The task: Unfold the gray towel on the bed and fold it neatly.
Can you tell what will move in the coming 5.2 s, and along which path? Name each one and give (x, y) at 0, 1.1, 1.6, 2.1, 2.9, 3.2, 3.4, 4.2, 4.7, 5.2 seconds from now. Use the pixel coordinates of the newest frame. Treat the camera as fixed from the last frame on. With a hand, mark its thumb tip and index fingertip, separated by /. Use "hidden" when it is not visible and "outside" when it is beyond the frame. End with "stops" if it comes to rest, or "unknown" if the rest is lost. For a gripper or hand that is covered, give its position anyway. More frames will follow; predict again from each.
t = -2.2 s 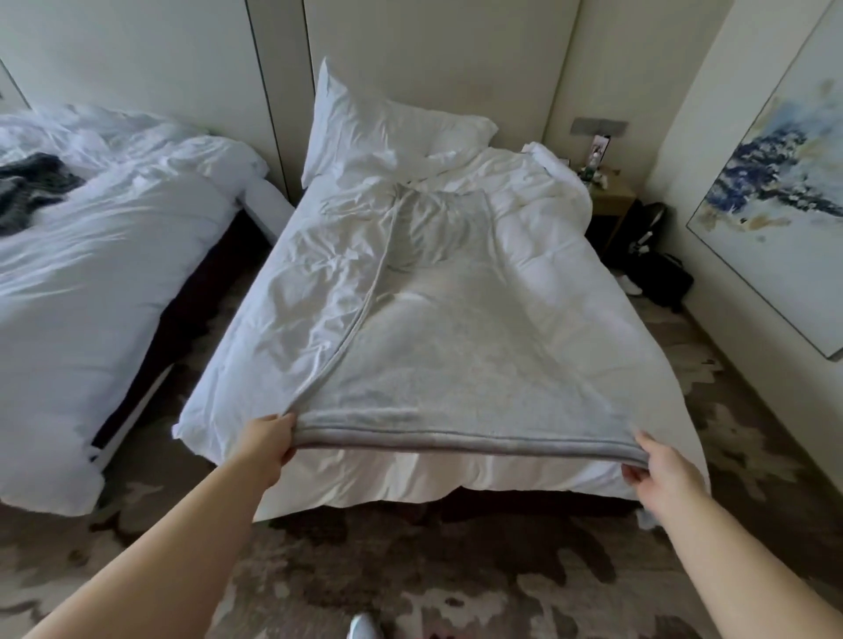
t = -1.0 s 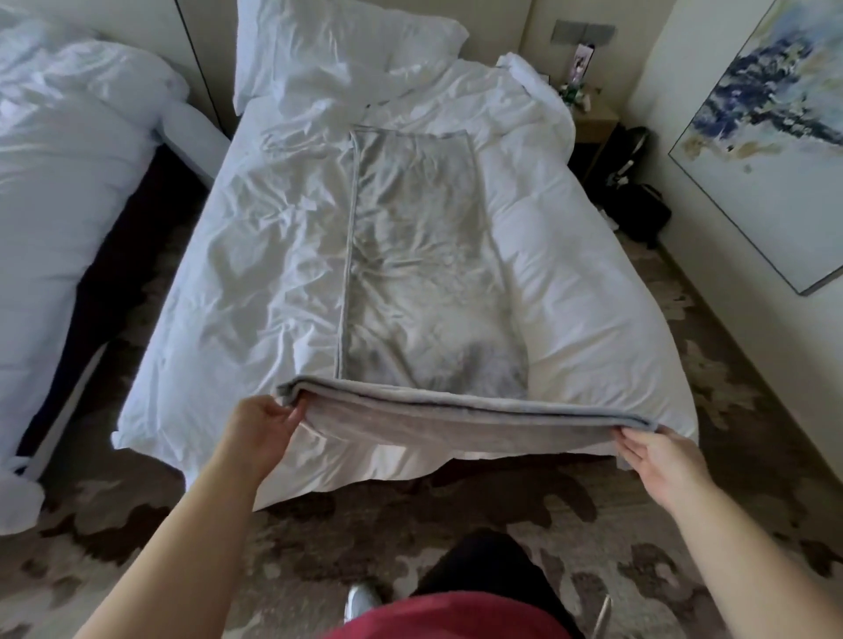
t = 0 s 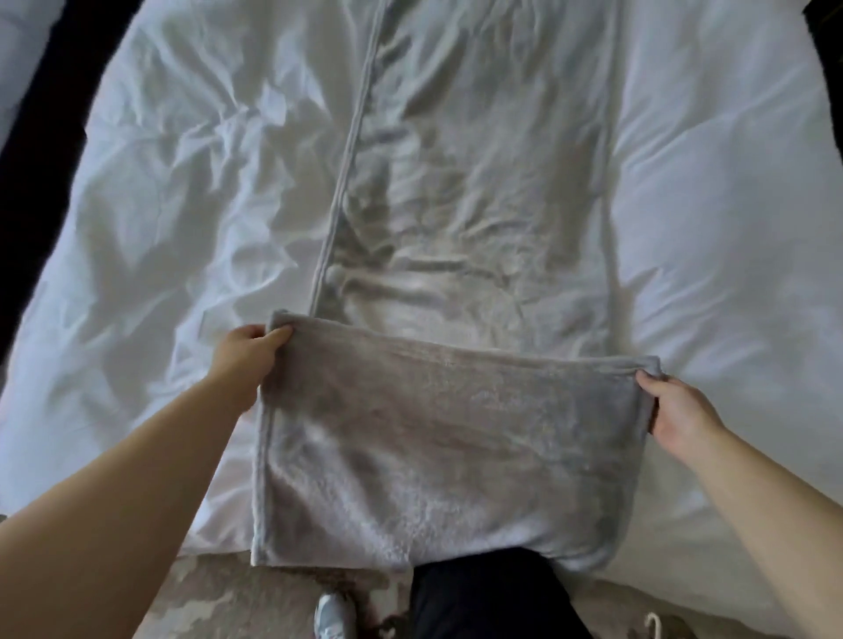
gray fleece towel: (461, 323) (453, 356) (463, 330) (470, 455) (380, 617) (419, 511) (438, 431) (453, 345) (443, 344) (520, 126)
left hand: (289, 323)/(286, 336) (288, 551)/(295, 568) (238, 545)/(253, 555) outside outside (26, 619)/(58, 617) (129, 396)/(155, 392) (269, 414)/(276, 408) (267, 492)/(279, 496) unknown
right hand: (634, 375)/(625, 371) (556, 606)/(550, 599) (629, 598)/(615, 581) outside outside outside (770, 552)/(758, 557) (614, 457)/(593, 449) (542, 550)/(527, 551) outside

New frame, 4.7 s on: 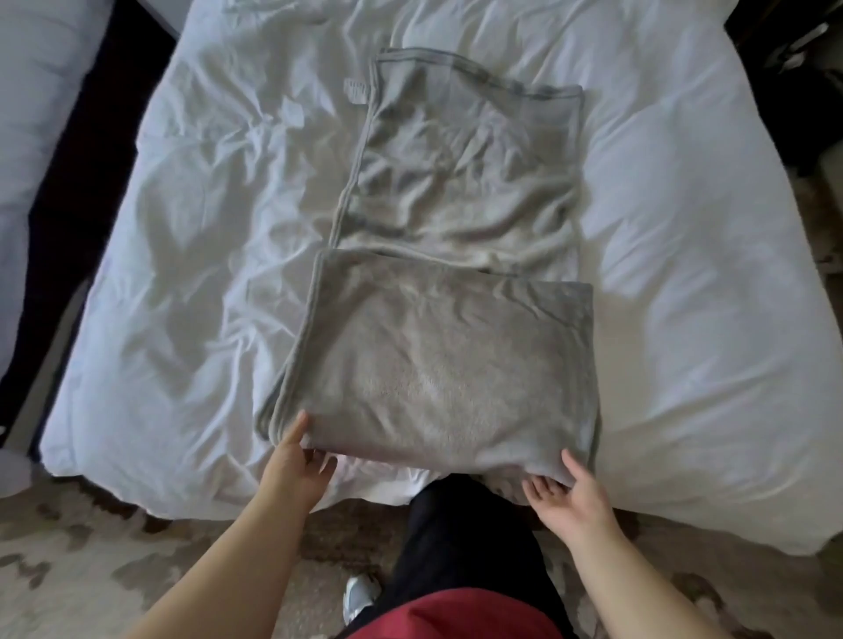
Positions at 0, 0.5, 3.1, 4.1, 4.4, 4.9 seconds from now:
gray fleece towel: (450, 290) (497, 95) (425, 388) (440, 339) stops
right hand: (551, 449)/(539, 457) outside (645, 531)/(673, 504) (525, 279)/(535, 277) (489, 213)/(499, 202) (474, 210)/(485, 186)

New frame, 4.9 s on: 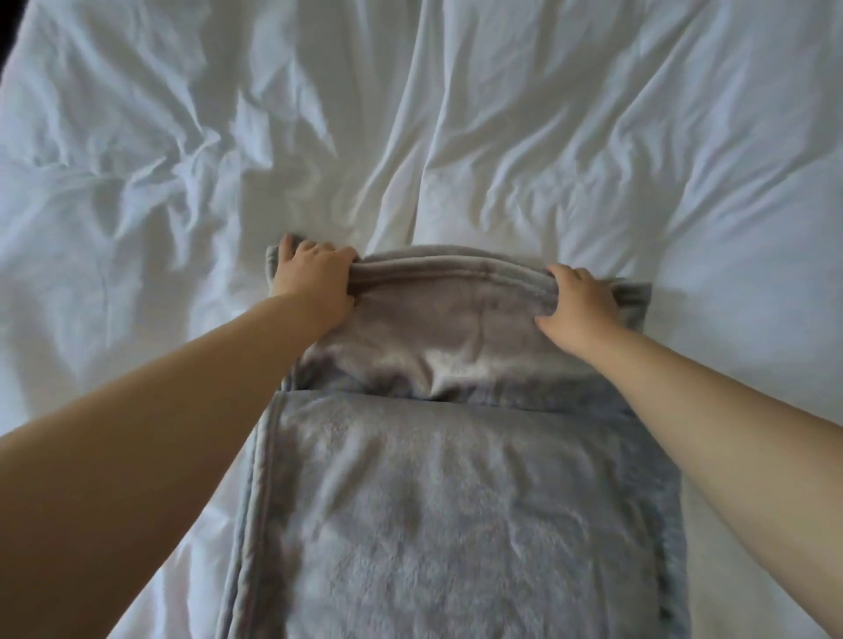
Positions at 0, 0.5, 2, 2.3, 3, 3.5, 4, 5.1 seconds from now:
gray fleece towel: (461, 455) (468, 515) (472, 557) (462, 543) (458, 551) (450, 558) (469, 546) (511, 599)
left hand: (351, 288)/(354, 259) (299, 364)/(304, 343) (419, 461)/(415, 414) (369, 460)/(355, 405) (332, 512)/(318, 457) (416, 541)/(403, 483) (450, 533)/(411, 488) (503, 552)/(493, 537)
right hand: (530, 314)/(550, 270) (637, 401)/(641, 391) (562, 446)/(578, 403) (460, 478)/(471, 423) (410, 515)/(426, 457) (454, 482)/(459, 429) (618, 491)/(621, 442) (684, 568)/(695, 580)

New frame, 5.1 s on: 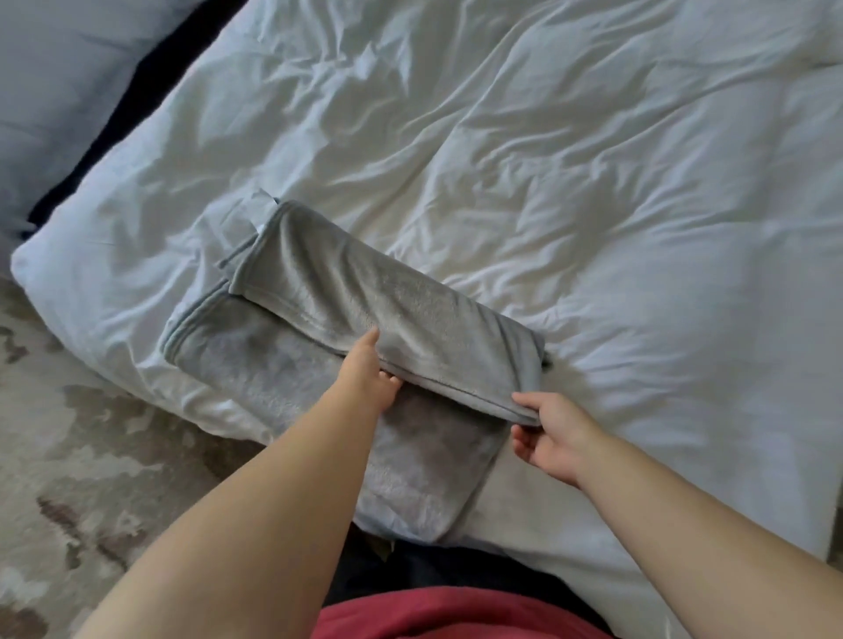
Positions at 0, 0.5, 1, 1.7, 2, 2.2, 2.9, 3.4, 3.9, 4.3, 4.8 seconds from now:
gray fleece towel: (375, 369) (365, 366) (352, 363) (363, 362) (366, 362) (366, 364) (309, 331) (240, 304) (267, 311) (248, 301) (246, 307)
left hand: (385, 326)/(386, 347) (296, 280)/(310, 291) (232, 277)/(214, 254) (394, 363)/(405, 346) (399, 375)/(400, 353) (403, 384)/(399, 357) (357, 355)/(370, 364) (153, 313)/(161, 313) (202, 347)/(207, 334) (138, 321)/(117, 296) (257, 297)/(245, 267)
right hand: (506, 401)/(508, 407) (485, 416)/(484, 413) (475, 434)/(470, 434) (504, 392)/(496, 393) (493, 387)/(480, 394) (480, 388)/(472, 394) (355, 308)/(338, 313) (226, 290)/(230, 290) (288, 239)/(310, 207) (259, 218)/(275, 216) (217, 261)/(210, 235)

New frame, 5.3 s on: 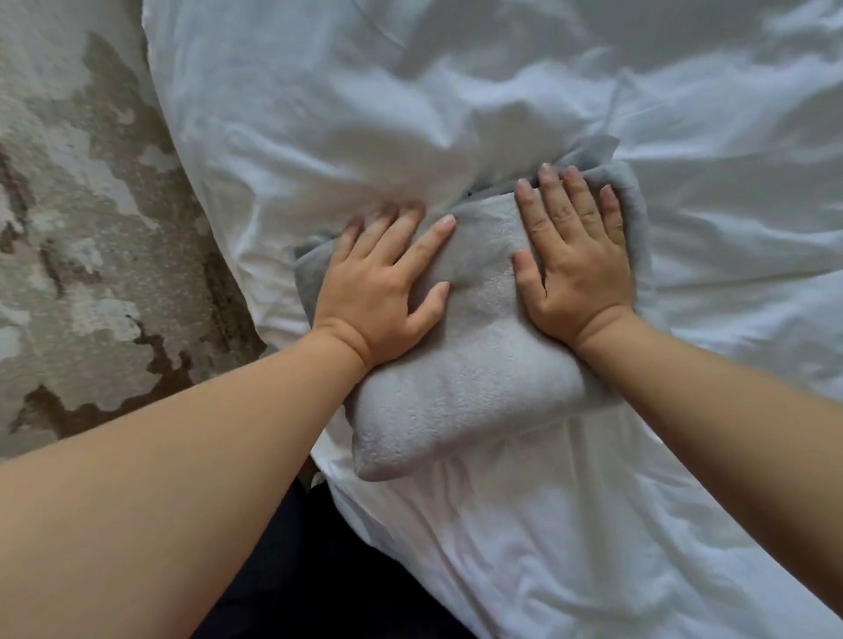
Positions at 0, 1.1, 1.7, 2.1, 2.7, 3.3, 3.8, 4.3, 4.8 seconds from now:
gray fleece towel: (477, 316) (493, 327) (478, 301) (478, 307) (494, 330) (471, 298) (513, 345) (489, 337) (501, 331)
left hand: (443, 280)/(439, 218) (433, 319)/(407, 243) (420, 291)/(401, 242) (418, 297)/(401, 242) (457, 362)/(427, 298) (434, 333)/(418, 284) (475, 339)/(475, 253) (513, 270)/(469, 204) (507, 275)/(499, 236)
right hand: (519, 243)/(529, 179) (531, 255)/(527, 185) (528, 233)/(526, 178) (532, 232)/(531, 175) (500, 367)/(480, 300) (485, 307)/(471, 260) (597, 409)/(636, 366) (565, 399)/(545, 397) (555, 384)/(528, 376)

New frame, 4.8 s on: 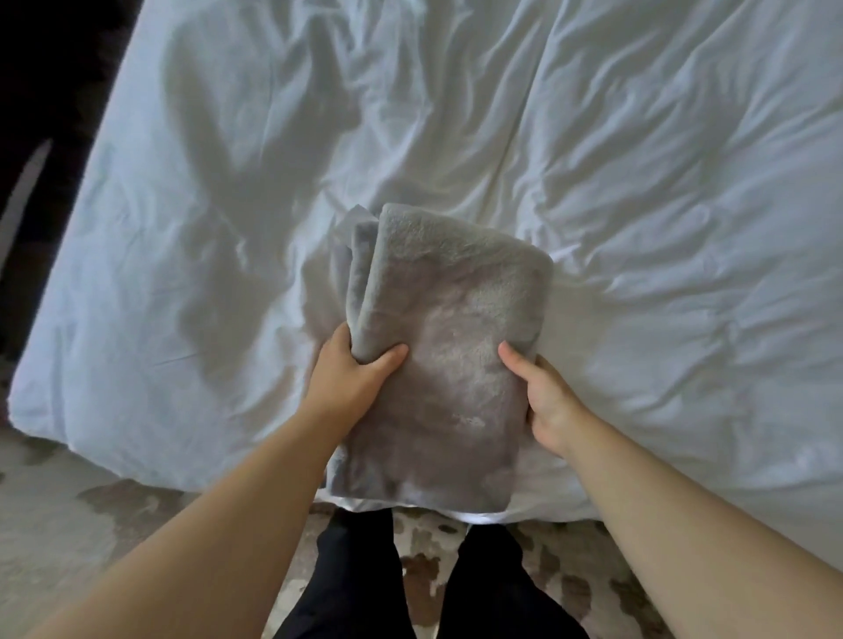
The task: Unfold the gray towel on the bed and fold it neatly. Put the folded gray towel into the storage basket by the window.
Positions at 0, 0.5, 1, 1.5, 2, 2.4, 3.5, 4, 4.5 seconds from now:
gray fleece towel: (441, 358) (457, 399) outside hidden hidden hidden hidden hidden hidden
left hand: (404, 343)/(378, 328) (418, 376)/(403, 368) outside unknown
right hand: (493, 345)/(487, 345) (503, 374)/(500, 374) (323, 474)/(325, 407) unknown

